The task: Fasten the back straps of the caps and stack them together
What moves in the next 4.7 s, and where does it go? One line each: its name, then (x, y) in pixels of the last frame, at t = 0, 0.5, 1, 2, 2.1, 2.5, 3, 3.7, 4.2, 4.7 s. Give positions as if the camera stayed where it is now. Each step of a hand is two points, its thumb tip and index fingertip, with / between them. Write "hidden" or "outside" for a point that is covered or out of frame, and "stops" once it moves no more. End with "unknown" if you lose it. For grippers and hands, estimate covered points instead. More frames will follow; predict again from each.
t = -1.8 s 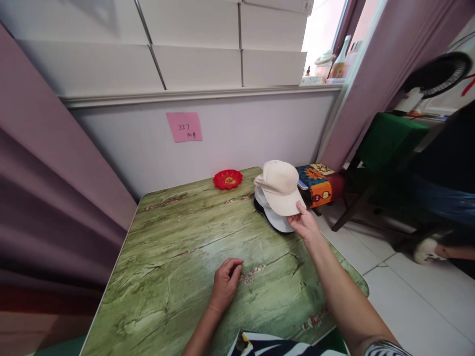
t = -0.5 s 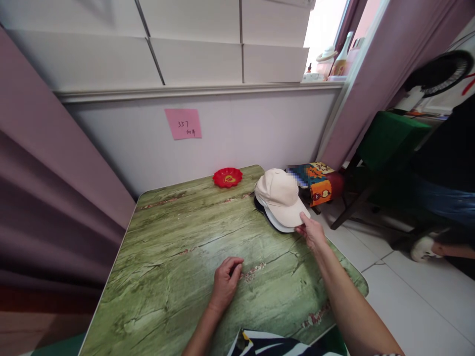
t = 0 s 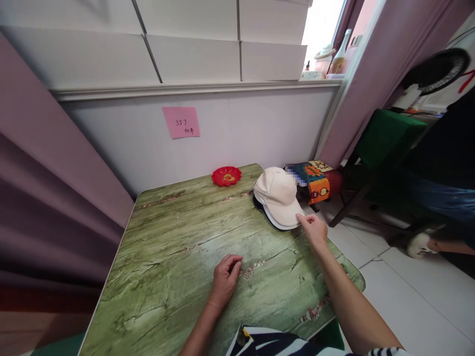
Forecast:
left hand: (241, 262)/(244, 262) (240, 263)/(244, 262) (241, 263)/(244, 262) (241, 263)/(245, 262) (241, 263)/(244, 262) (241, 263)/(244, 262) (241, 264)/(244, 262) (234, 259)/(235, 258) (200, 219)/(208, 224) (186, 219)/(214, 236)
right hand: (298, 214)/(303, 222) (274, 209)/(299, 197) (288, 211)/(301, 204) (296, 216)/(296, 220) (296, 216)/(296, 220) (292, 215)/(293, 211) (293, 214)/(291, 209) (254, 252)/(254, 257) (219, 203)/(225, 223) (216, 202)/(218, 231)

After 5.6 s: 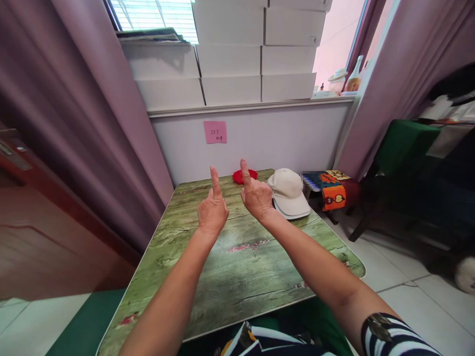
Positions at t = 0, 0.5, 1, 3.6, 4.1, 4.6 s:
right hand: (247, 189)/(243, 163) (250, 191)/(246, 166) (249, 192)/(246, 168) (250, 231)/(250, 234) (250, 231)/(251, 234) (277, 192)/(280, 189)

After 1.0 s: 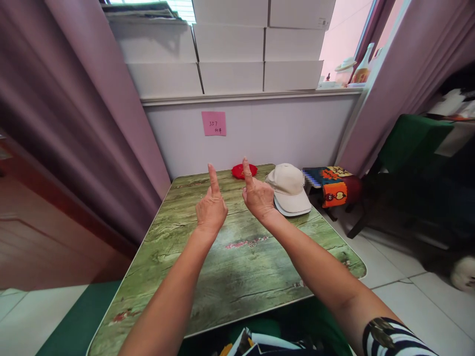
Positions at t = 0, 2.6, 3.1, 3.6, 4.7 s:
beige baseball cap: (289, 187) (289, 187) (289, 187) (289, 187) (283, 162)
right hand: (249, 188)/(245, 162) (249, 228)/(249, 231) (249, 228)/(249, 231) (278, 189)/(280, 185) (293, 157)/(293, 155)

